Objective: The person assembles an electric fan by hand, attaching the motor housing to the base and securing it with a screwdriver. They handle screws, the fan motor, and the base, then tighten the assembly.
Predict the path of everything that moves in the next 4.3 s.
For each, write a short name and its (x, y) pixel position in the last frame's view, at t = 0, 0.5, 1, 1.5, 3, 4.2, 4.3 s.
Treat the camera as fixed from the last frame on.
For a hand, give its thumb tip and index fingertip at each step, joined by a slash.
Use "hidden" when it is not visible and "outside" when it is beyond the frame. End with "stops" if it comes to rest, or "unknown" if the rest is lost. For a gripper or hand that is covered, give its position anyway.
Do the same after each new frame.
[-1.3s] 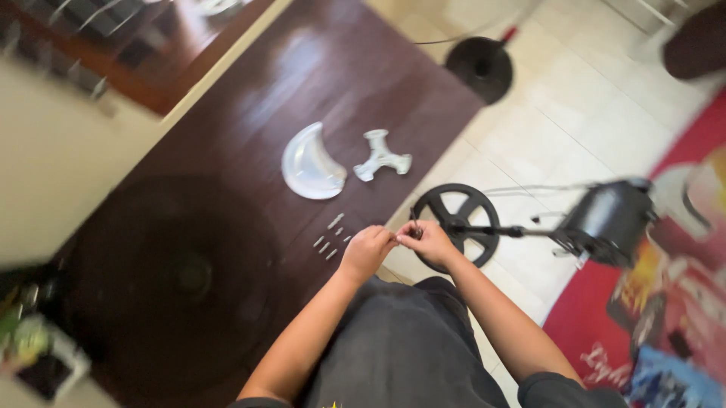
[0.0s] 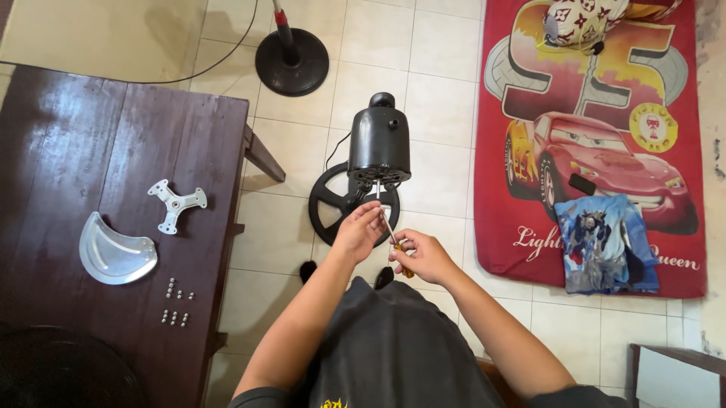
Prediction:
yellow-handled screwdriver: (396, 243) (385, 236) (377, 232) (379, 233) (380, 215) (387, 204) (388, 204)
small metal screw: (380, 207) (369, 199) (367, 193) (371, 196) (380, 184) hidden hidden
left hand: (374, 209)/(376, 205) (362, 202)/(364, 198) (362, 194)/(367, 193) (366, 194)/(372, 195) (380, 181)/(377, 178) (380, 175)/(386, 177) (380, 176)/(386, 176)
right hand: (393, 252)/(390, 245) (381, 246)/(381, 238) (372, 243)/(373, 231) (374, 243)/(375, 231) (374, 218)/(379, 209) (383, 206)/(386, 209) (384, 206)/(385, 209)

